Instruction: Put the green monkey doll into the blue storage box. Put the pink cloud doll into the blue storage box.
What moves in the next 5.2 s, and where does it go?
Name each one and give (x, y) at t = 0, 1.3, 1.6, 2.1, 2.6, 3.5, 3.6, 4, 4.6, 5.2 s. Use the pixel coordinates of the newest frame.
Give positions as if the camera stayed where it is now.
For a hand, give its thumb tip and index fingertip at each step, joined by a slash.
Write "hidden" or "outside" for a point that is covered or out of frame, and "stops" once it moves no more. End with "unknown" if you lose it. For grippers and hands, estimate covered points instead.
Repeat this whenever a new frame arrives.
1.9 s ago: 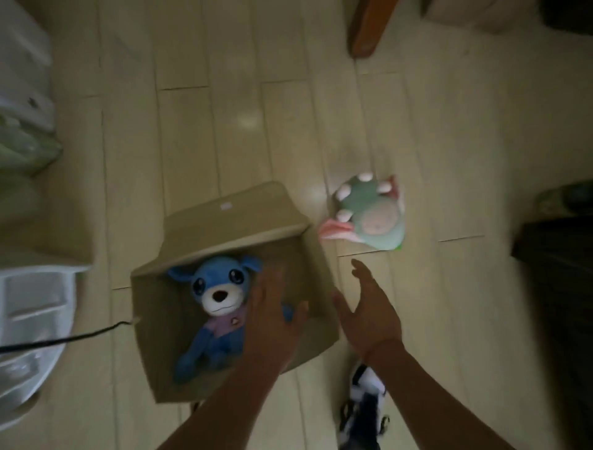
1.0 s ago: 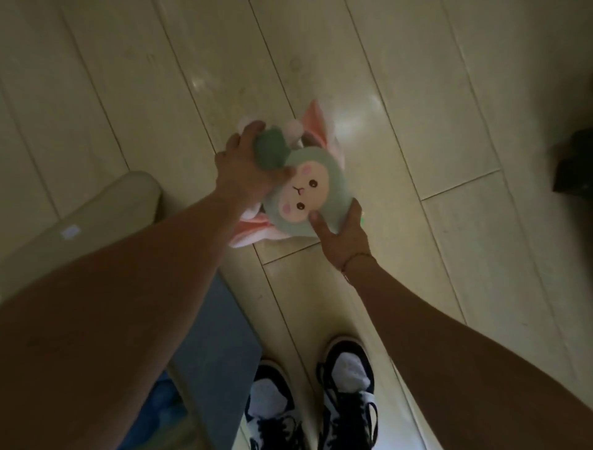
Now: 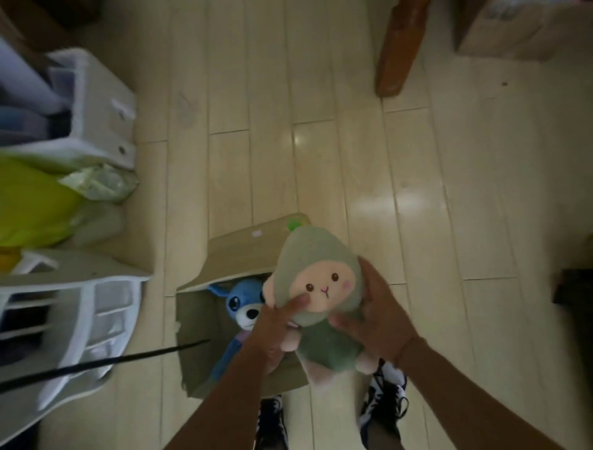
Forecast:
green monkey plush doll: (322, 299) (295, 312) (284, 310) (275, 314) (255, 310) stops
blue dog plush doll in a pink shirt: (245, 320) (234, 320) (230, 317) (229, 317) (218, 322) stops
left hand: (317, 302)/(307, 289) (242, 324)/(235, 310) (238, 322)/(232, 309) (243, 324)/(234, 304) outside/(244, 432) unknown
right hand: (328, 318)/(357, 257) (307, 309)/(325, 294) (286, 335)/(288, 295) (282, 330)/(280, 303) outside unknown

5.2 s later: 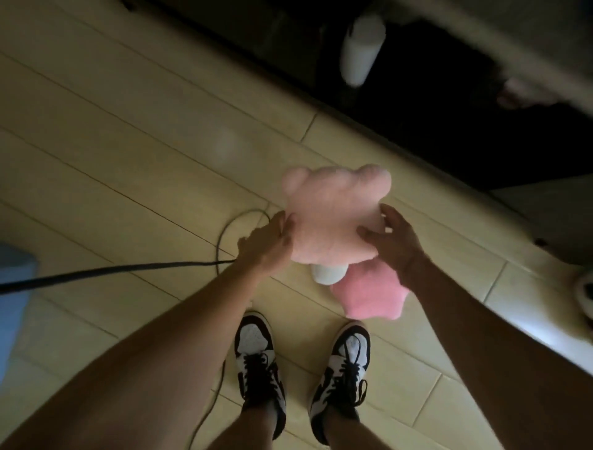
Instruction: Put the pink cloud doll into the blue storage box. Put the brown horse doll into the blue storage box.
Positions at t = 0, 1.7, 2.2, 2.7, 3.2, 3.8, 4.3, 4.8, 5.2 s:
pale pink cloud plush doll: (335, 217) hidden outside outside outside outside outside stops

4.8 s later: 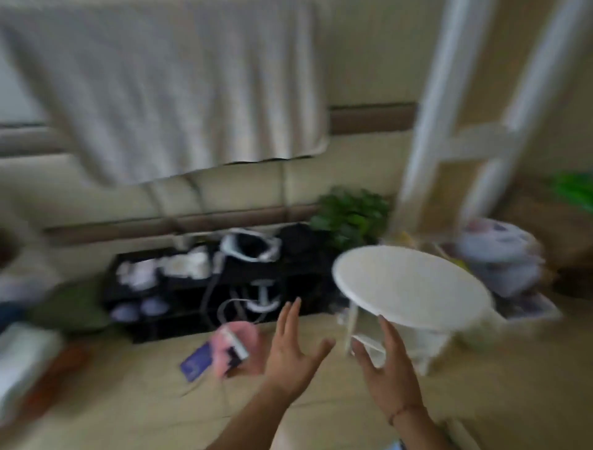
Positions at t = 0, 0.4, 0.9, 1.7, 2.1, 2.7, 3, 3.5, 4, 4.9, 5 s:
left hand: (334, 344)/(297, 296) outside outside outside outside outside outside outside outside outside outside
right hand: (354, 345)/(376, 317) outside/(89, 385) outside outside outside outside outside outside outside outside outside

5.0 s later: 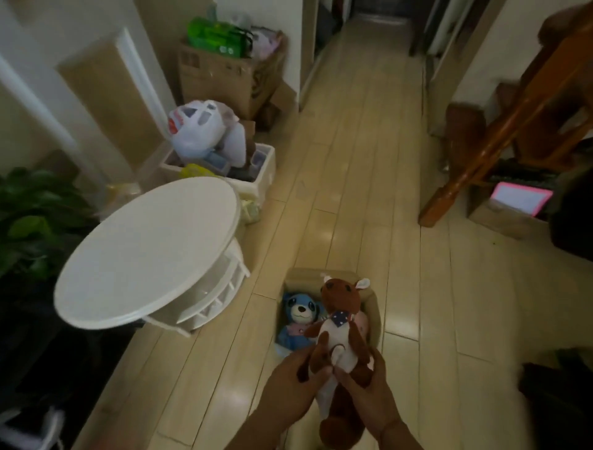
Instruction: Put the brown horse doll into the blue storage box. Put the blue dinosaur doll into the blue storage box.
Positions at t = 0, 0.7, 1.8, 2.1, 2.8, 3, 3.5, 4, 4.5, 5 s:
brown and white horse plush doll: (337, 351) (324, 315) (315, 317) stops
left hand: (337, 367)/(333, 345) (323, 318)/(319, 309) (309, 268)/(280, 257) (129, 414)/(60, 433) unknown
right hand: (326, 370)/(359, 341) (324, 317)/(337, 313) (314, 264)/(322, 254) (155, 386)/(167, 342) unknown

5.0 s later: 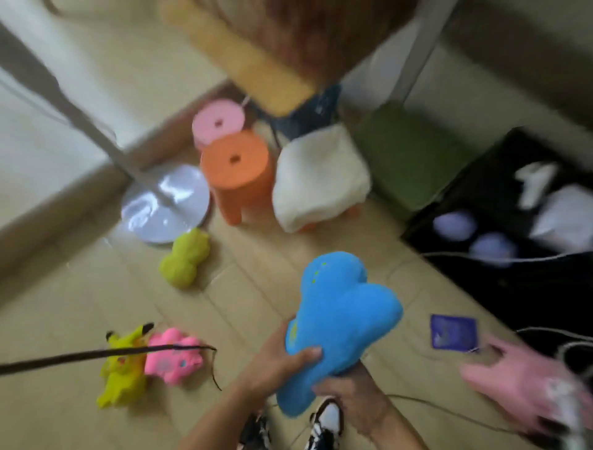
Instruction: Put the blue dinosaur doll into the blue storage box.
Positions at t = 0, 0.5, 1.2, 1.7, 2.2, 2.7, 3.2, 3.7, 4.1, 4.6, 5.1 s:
blue dinosaur plush doll: (334, 323) hidden hidden hidden hidden outside outside outside outside outside hidden

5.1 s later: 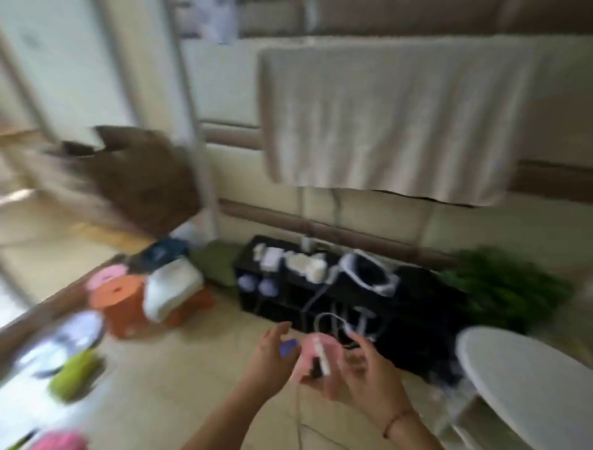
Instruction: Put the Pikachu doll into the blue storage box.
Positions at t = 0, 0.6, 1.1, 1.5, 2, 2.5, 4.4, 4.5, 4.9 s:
left hand: (301, 349)/(289, 330) outside outside outside outside outside unknown
right hand: (334, 365)/(342, 336) outside outside outside outside outside unknown

